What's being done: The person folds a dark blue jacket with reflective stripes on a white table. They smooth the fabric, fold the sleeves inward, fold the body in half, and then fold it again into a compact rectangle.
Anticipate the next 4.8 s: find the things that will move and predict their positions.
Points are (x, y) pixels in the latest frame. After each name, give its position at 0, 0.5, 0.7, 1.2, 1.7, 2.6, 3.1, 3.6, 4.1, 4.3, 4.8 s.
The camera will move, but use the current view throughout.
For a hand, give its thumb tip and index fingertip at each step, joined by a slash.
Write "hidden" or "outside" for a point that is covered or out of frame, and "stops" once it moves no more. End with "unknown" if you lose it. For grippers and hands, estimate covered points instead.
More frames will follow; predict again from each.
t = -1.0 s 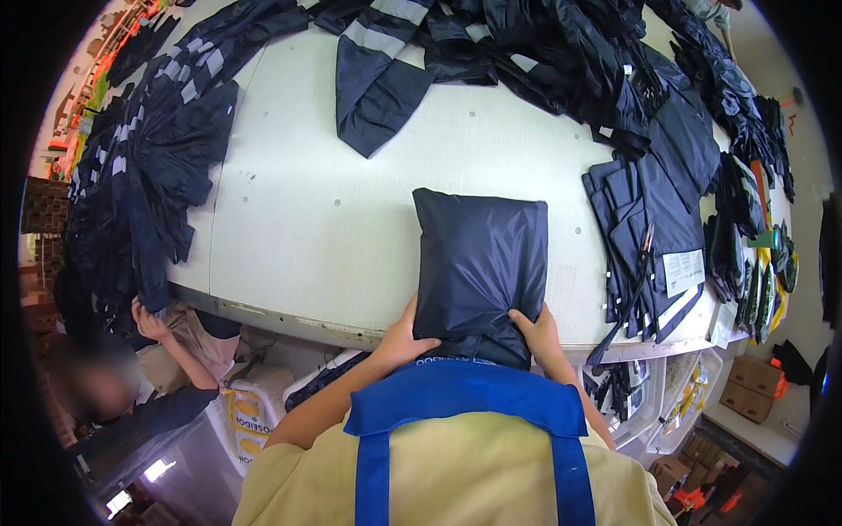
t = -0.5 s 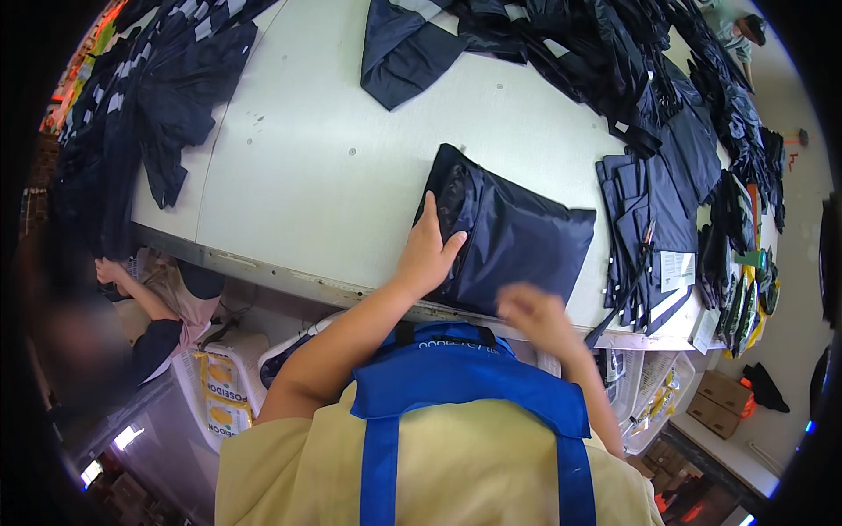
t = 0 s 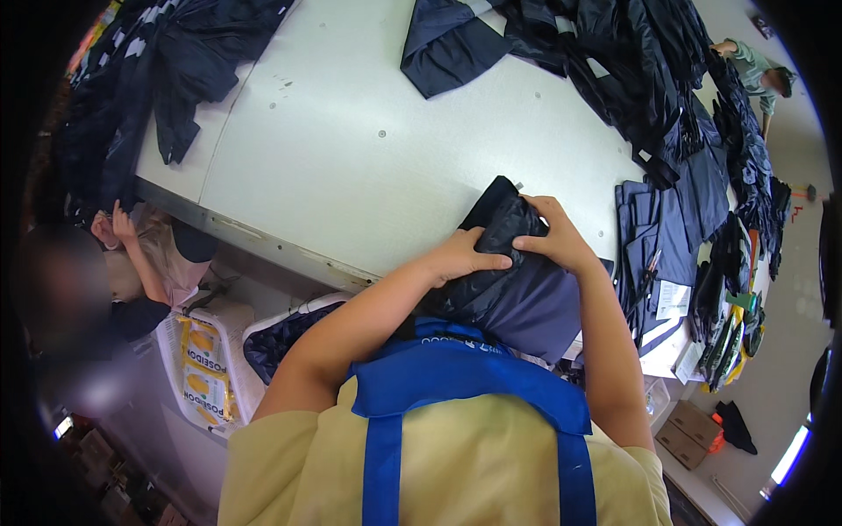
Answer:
dark navy fabric pouch with folded jacket: (513, 279) (533, 283) (537, 289) (535, 288) (523, 289) (546, 274) (528, 274) (533, 276) (540, 276) (540, 277) (538, 268)
left hand: (508, 263)/(493, 240) (511, 265)/(512, 260) (515, 261)/(521, 263) (499, 257)/(501, 252) (512, 228)/(522, 213) (490, 256)/(490, 241) (490, 227)/(483, 211) (498, 236)/(500, 219) (501, 249)/(514, 212) (502, 247)/(516, 212) (473, 301)/(475, 290)
right hand: (514, 241)/(522, 198) (555, 280)/(546, 223) (562, 292)/(557, 237) (554, 277)/(560, 241) (522, 247)/(541, 228) (476, 282)/(482, 250) (508, 236)/(522, 202) (520, 240)/(524, 210) (474, 318)/(470, 312) (469, 317)/(466, 313) (490, 299)/(490, 295)

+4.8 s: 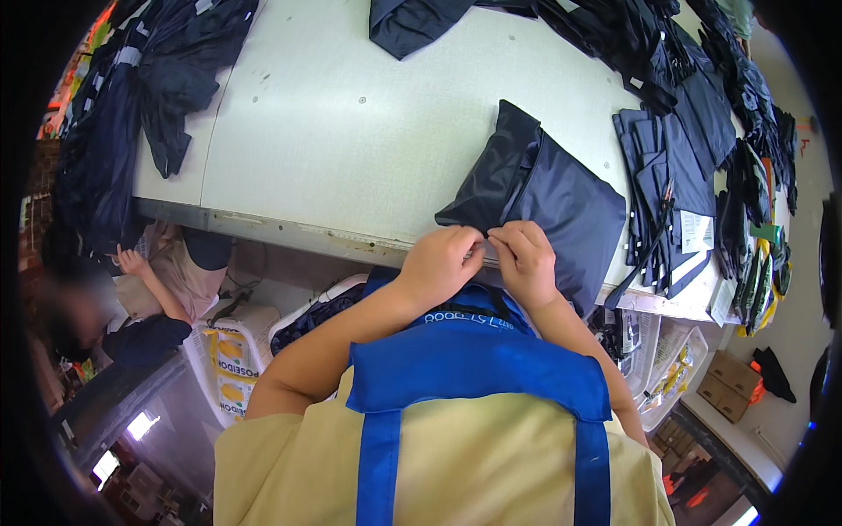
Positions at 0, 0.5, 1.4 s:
left hand: (480, 245)/(480, 233) (478, 252)/(471, 249) (534, 215)/(533, 163)
right hand: (498, 241)/(496, 235) (526, 186)/(524, 187) (566, 221)/(594, 196)

